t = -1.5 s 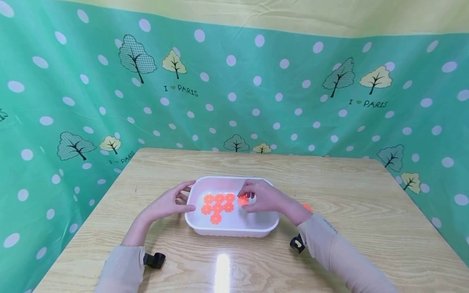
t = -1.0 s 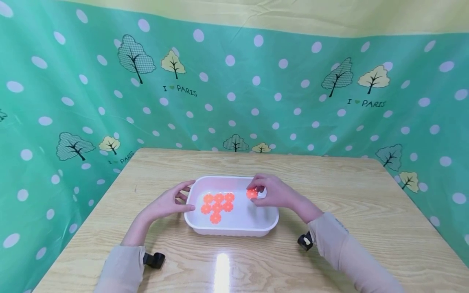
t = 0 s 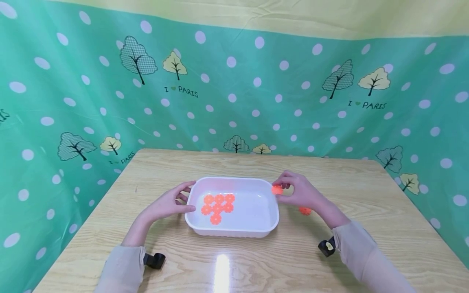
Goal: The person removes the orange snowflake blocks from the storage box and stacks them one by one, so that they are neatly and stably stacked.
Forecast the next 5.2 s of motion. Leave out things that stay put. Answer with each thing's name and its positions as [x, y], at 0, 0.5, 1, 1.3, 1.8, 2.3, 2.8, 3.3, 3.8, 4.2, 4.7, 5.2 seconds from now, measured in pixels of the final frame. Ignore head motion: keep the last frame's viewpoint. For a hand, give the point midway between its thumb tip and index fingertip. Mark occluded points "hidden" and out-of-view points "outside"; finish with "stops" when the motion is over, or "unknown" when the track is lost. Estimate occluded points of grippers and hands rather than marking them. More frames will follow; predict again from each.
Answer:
orange snowflake block: [278, 190] [291, 193] [300, 199] [301, 202] [304, 207] stops
right hand: [272, 193] [287, 197] [296, 203] [298, 206] [301, 210] [302, 211] [301, 211] [301, 208] [291, 199] [280, 194] [262, 194] [243, 200]

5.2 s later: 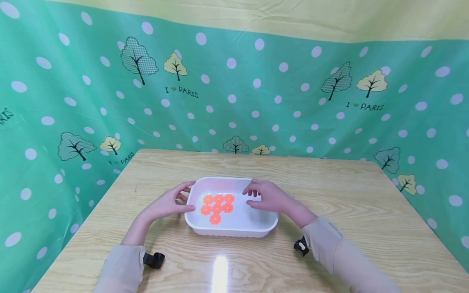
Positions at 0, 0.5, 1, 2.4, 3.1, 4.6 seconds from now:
orange snowflake block: [228, 208] [228, 208] [228, 208] [231, 212] [226, 215] [238, 204]
right hand: [243, 200] [229, 208] [225, 211] [227, 215] [221, 220] [233, 207]

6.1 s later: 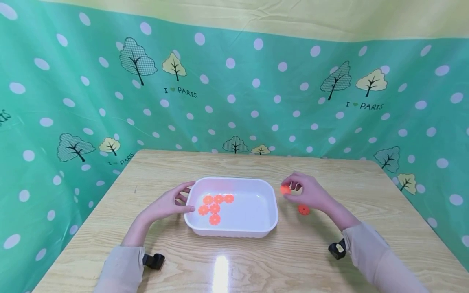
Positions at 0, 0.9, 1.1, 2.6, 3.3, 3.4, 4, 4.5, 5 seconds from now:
orange snowflake block: [286, 190] [302, 200] [303, 204] [304, 209] stops
right hand: [281, 192] [298, 204] [299, 208] [296, 205] [275, 196] [271, 196] [248, 200] [227, 209] [214, 216]

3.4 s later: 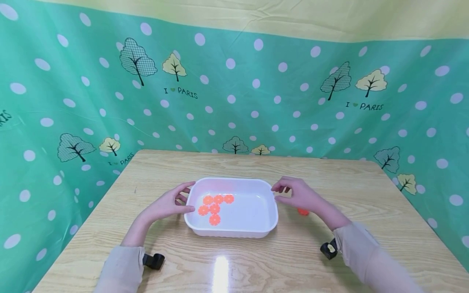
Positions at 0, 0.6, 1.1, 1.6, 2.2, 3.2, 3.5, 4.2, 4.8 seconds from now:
orange snowflake block: [215, 220] [215, 220] [215, 220] [215, 220] [214, 219] [217, 220] [218, 217] [229, 209] [238, 203]
right hand: [271, 196] [248, 200] [226, 209] [214, 216] [210, 221] [212, 223] [214, 221] [222, 213] [234, 207]

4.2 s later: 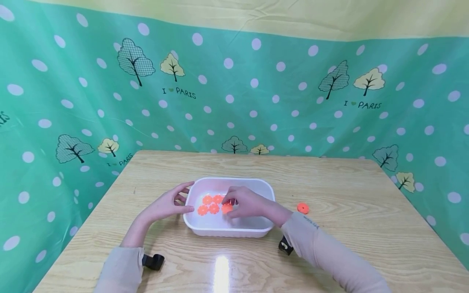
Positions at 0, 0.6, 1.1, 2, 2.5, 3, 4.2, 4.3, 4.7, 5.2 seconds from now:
orange snowflake block: [228, 208] [237, 202] [251, 197] [279, 195] [291, 199] [299, 204] [302, 207] stops
right hand: [221, 213] [233, 207] [247, 201] [275, 198] [287, 201] [295, 207] [300, 209] [299, 208] [292, 200] [276, 192]

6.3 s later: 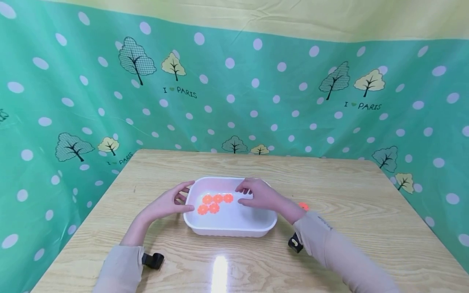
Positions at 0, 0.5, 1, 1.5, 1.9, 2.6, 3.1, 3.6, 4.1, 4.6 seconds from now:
orange snowflake block: [228, 198] [228, 198] [228, 198] [229, 200] [230, 202] [230, 204] [230, 204] [231, 201] [236, 196] [247, 191]
right hand: [235, 198] [226, 201] [224, 202] [223, 204] [224, 206] [226, 208] [226, 209] [226, 206] [231, 200] [242, 195]

